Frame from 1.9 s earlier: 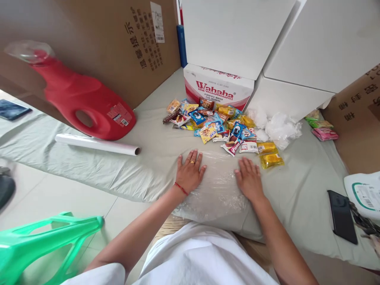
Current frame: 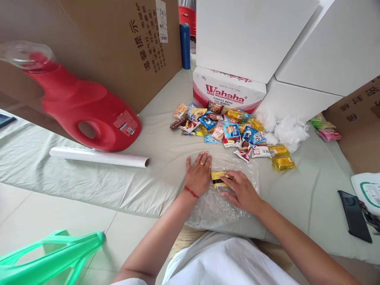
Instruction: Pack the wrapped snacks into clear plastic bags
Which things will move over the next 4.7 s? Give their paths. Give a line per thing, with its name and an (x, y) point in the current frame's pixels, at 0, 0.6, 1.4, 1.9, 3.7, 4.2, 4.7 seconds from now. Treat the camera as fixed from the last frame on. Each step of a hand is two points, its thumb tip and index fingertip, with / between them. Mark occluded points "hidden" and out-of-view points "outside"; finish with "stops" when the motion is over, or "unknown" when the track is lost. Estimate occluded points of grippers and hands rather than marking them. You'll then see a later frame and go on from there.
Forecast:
clear plastic bag: (226, 194) (226, 194) (226, 194) (226, 194) (225, 202) (231, 206) (231, 196)
blue snack packet: (248, 135) (248, 135) (248, 146) (219, 179) hidden (218, 184) (222, 181)
left hand: (209, 167)/(212, 157) (210, 166)/(212, 157) (210, 166)/(212, 159) (210, 166)/(212, 159) (190, 182)/(195, 187) (214, 187)/(224, 186) (219, 188)/(222, 183)
right hand: (221, 193)/(218, 179) (240, 171)/(235, 166) (248, 149)/(245, 141) (222, 189)/(219, 175) unknown

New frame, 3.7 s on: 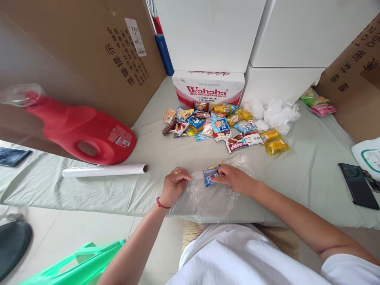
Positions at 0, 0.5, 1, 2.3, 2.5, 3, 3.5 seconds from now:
clear plastic bag: (215, 190) (219, 192) (220, 184) (203, 175) (204, 177) (207, 177) (211, 177)
blue snack packet: hidden (214, 177) (217, 172) (206, 178) (211, 181) (204, 181) (206, 181)
left hand: (186, 178)/(192, 182) (208, 179)/(218, 177) (214, 179)/(217, 175) (184, 182)/(189, 174) (202, 182)/(208, 175) (196, 181)/(196, 170) (198, 177)/(198, 181)

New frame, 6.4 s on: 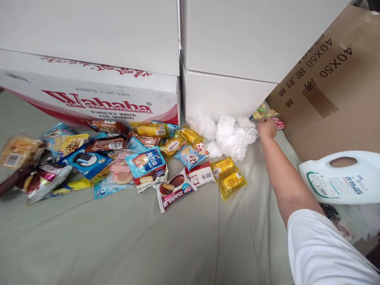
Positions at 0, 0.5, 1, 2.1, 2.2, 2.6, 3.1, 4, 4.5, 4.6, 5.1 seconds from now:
clear plastic bag: hidden hidden hidden (229, 144) (233, 139) (229, 170) (130, 274) (156, 245) (146, 250) (148, 240) (162, 259)

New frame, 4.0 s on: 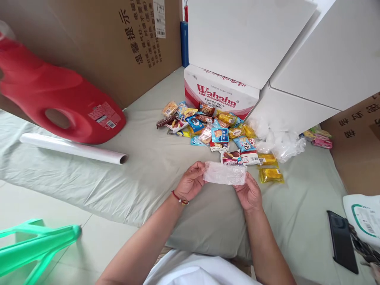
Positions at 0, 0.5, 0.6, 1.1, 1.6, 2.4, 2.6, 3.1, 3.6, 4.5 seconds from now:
clear plastic bag: (225, 174) (221, 173) (223, 170) (226, 183) (221, 192) (212, 187) (208, 191) (215, 189) (222, 191) (194, 221)
left hand: (206, 169)/(202, 171) (221, 177)/(214, 178) (214, 173)/(208, 175) (215, 182)/(208, 184) (209, 189)/(206, 182) (206, 175)/(202, 179) (205, 179)/(201, 183) (189, 168)/(187, 172) (193, 168)/(193, 171) (195, 192)/(194, 206)
right hand: (245, 175)/(243, 178) (224, 187)/(221, 187) (226, 184)/(223, 184) (235, 178)/(231, 178) (232, 180)/(230, 179) (225, 186)/(226, 174) (219, 183)/(220, 175) (244, 190)/(243, 190) (258, 202)/(256, 201) (219, 191)/(215, 193)

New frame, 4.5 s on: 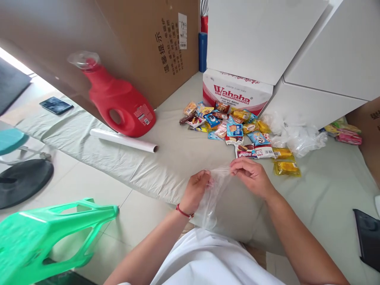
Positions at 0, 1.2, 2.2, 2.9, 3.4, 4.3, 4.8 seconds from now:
clear plastic bag: (214, 194) (220, 168) (219, 186) (220, 188) (222, 193) stops
pink snack packet: (221, 130) (221, 130) (221, 130) (221, 130) (221, 130) (224, 174) (219, 183)
left hand: (214, 172)/(212, 185) (198, 157)/(200, 163) (182, 194)/(188, 202) (209, 174)/(213, 162) (207, 171)/(209, 157) (204, 169)/(208, 158) (204, 169)/(208, 158)
right hand: (234, 171)/(231, 173) (249, 167)/(248, 170) (254, 199)/(246, 201) (233, 213)/(226, 196) (242, 142)/(238, 141) (231, 169)/(232, 171) (216, 135)/(215, 136)

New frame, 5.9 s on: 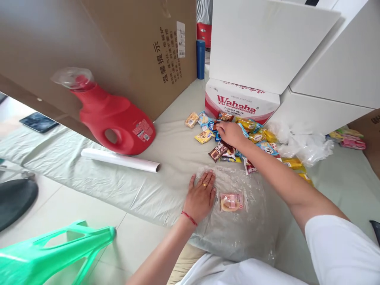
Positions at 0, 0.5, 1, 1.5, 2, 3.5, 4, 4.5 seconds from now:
clear plastic bag: (237, 214) (237, 214) (237, 214) (237, 214) (231, 219) (238, 211) (234, 207) (239, 203)
orange snack packet: (192, 120) (191, 129) (238, 197) (236, 206) stops
left hand: (215, 189)/(217, 175) (214, 188)/(216, 175) (215, 189)/(217, 175) (203, 208)/(212, 195) (198, 242)/(204, 217) (214, 204)/(214, 205) (192, 195)/(197, 183) (213, 222)/(217, 199)
right hand: (218, 129)/(217, 131) (196, 133)/(195, 125) (235, 208)/(232, 187) (267, 236)/(259, 227) (269, 249)/(262, 249) (274, 221)/(270, 224) (266, 203)/(264, 208) (269, 198)/(266, 204)

